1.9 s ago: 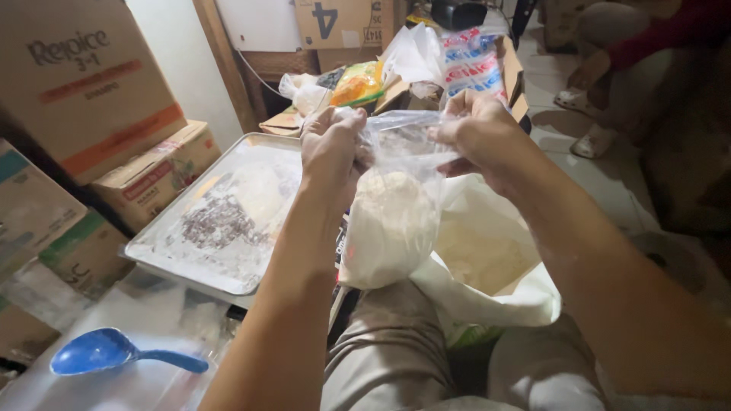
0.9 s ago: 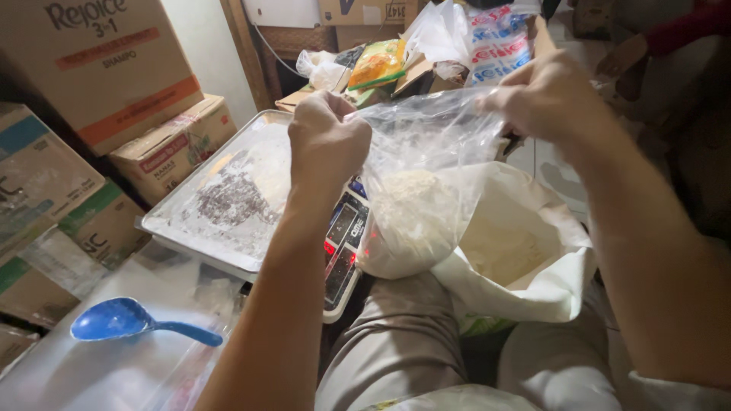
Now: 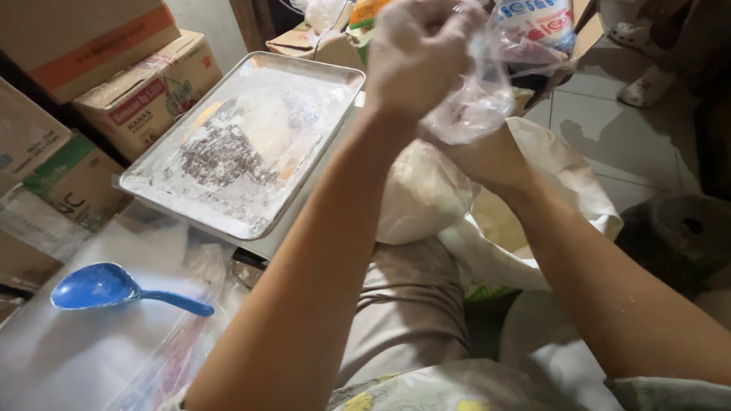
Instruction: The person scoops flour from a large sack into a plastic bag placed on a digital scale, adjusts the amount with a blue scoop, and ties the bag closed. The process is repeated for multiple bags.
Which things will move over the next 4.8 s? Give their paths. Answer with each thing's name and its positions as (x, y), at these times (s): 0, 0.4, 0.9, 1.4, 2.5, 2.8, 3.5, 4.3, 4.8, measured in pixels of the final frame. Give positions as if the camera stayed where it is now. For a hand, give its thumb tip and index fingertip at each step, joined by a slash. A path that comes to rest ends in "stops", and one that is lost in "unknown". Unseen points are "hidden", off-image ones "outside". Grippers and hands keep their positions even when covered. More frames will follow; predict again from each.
left hand: (474, 9)/(475, 19) (428, 130)/(390, 67) (463, 118)/(464, 131) (462, 76)/(464, 91) (438, 133)/(444, 142) (432, 113)/(440, 138) (440, 129)/(436, 141) (418, 166)/(418, 137) (441, 139)/(434, 142)
right hand: (421, 131)/(428, 89) (441, 43)/(440, 48) (423, 7)/(434, 12) (440, 161)/(434, 111) (485, 12)/(471, 39) (507, 8)/outside (444, 131)/(427, 108) (449, 152)/(459, 142) (459, 133)/(443, 136)

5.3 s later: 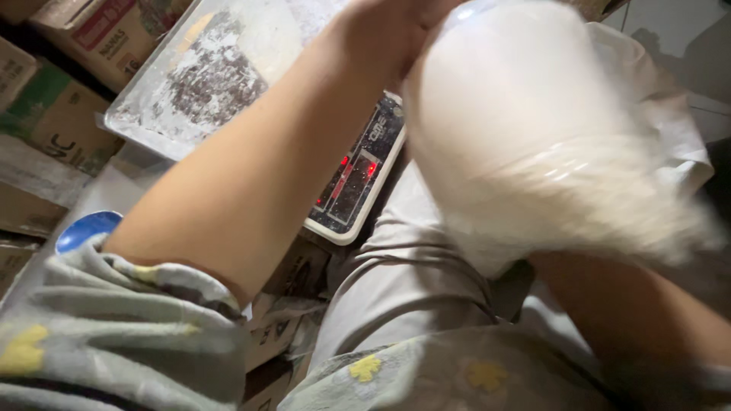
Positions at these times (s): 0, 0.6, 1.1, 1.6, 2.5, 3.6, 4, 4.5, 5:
clear plastic bag of flour: (537, 143) (471, 61) (456, 86) (472, 119) (427, 176) (416, 178) (419, 175) (433, 170) (420, 162)
left hand: (475, 0)/(476, 23) (430, 62)/(440, 57) (441, 64)/(455, 61) (516, 34)/(505, 0) (411, 66)/(420, 47) (384, 80)/(364, 68) (378, 74)/(349, 49) (417, 88)/(416, 71) (423, 96)/(416, 86)
right hand: (510, 81)/(499, 80) (428, 82)/(418, 110) (445, 91)/(454, 95) outside/(527, 21) (431, 84)/(420, 51) (404, 76)/(467, 46) (406, 86)/(449, 44) (444, 78)/(479, 36) (452, 87)/(511, 31)

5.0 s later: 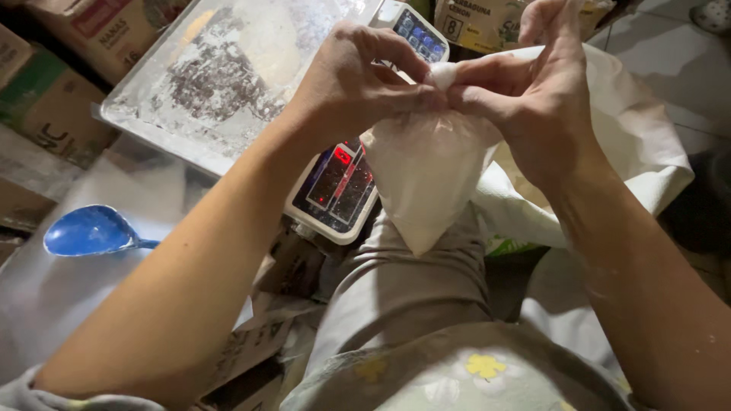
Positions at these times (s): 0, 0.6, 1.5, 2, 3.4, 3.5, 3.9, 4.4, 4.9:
clear plastic bag of flour: (428, 166) (429, 171) (431, 181) (431, 176) (414, 174) (412, 183) (410, 166) (422, 187) (410, 150)
left hand: (433, 99)/(427, 89) (416, 64)/(415, 65) (424, 81)/(428, 73) (451, 69)/(454, 54) (438, 63)/(439, 69) (441, 50)/(443, 41) (454, 70)/(453, 86) (431, 49)/(462, 72) (343, 118)/(346, 111)
right hand: (463, 91)/(524, 37) (435, 100)/(432, 60) (436, 95)/(437, 92) (458, 42)/(464, 78) (411, 65)/(415, 45) (415, 54)/(415, 55) (418, 54)/(429, 65) (404, 71)/(434, 68) (399, 70)/(446, 92)

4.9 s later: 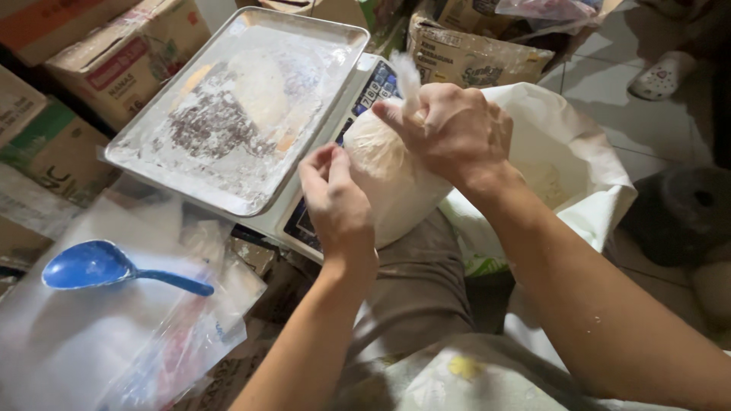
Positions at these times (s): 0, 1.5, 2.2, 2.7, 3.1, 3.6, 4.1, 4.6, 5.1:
clear plastic bag of flour: (394, 177) (718, 296) (702, 383) outside outside outside stops
left hand: (333, 151)/(336, 147) outside (728, 350)/(678, 356) (675, 384)/(645, 394) outside outside outside (698, 294)/(723, 294) (605, 207)/(615, 209)
right hand: (379, 110)/(422, 125) outside outside outside outside outside outside outside/(724, 272) (631, 189)/(617, 195)

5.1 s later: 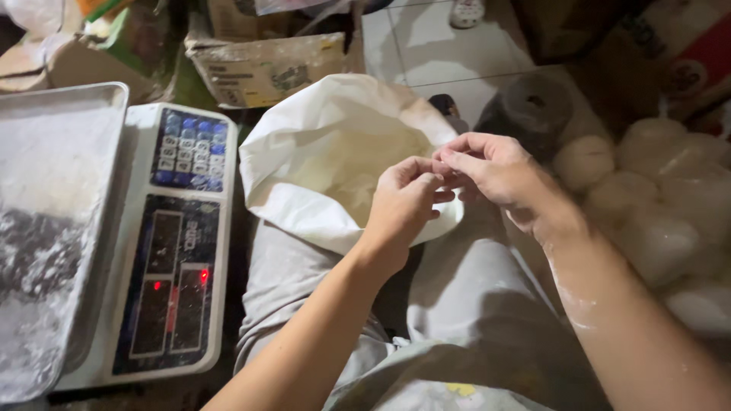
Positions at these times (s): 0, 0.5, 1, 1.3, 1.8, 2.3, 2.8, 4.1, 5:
left hand: (435, 179)/(445, 175) (290, 194)/(289, 178) (56, 398)/(19, 378) outside outside outside outside outside (26, 283)/(24, 318)
right hand: (447, 155)/(440, 163) (289, 171)/(289, 182) (98, 381)/(108, 384) outside outside outside outside (15, 198)/outside outside/(22, 301)

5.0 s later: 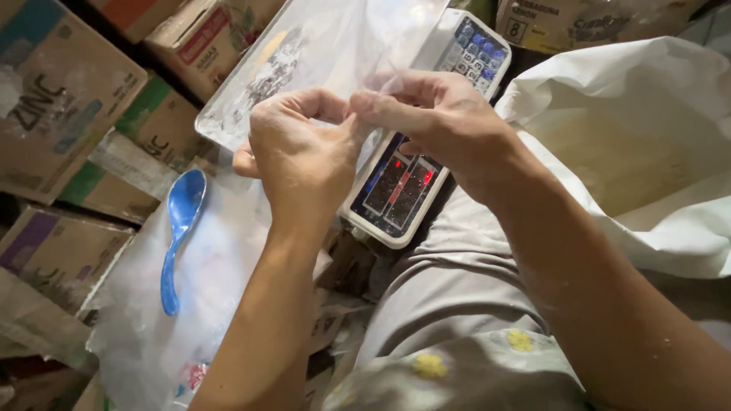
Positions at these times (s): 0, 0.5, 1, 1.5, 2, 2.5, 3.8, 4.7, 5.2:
empty clear plastic bag: (365, 57) (369, 62) (389, 121) (399, 129) (427, 127) (449, 114) (555, 52) (613, 56) (521, 84)
left hand: (383, 100)/(358, 128) (344, 88)/(331, 93) (341, 89)/(343, 83) (327, 85)/(369, 86) (327, 86)/(326, 93) (406, 98)/(354, 84) (486, 74)/(498, 60) (486, 109)/(492, 58) (426, 94)/(428, 62)
right hand: (370, 102)/(362, 114) (454, 52)/(422, 59) (453, 63)/(421, 60) (451, 87)/(430, 82) (504, 79)/(466, 62) (576, 7)/(551, 21) (524, 105)/(514, 118) (560, 20)/(553, 12) (523, 94)/(544, 67)

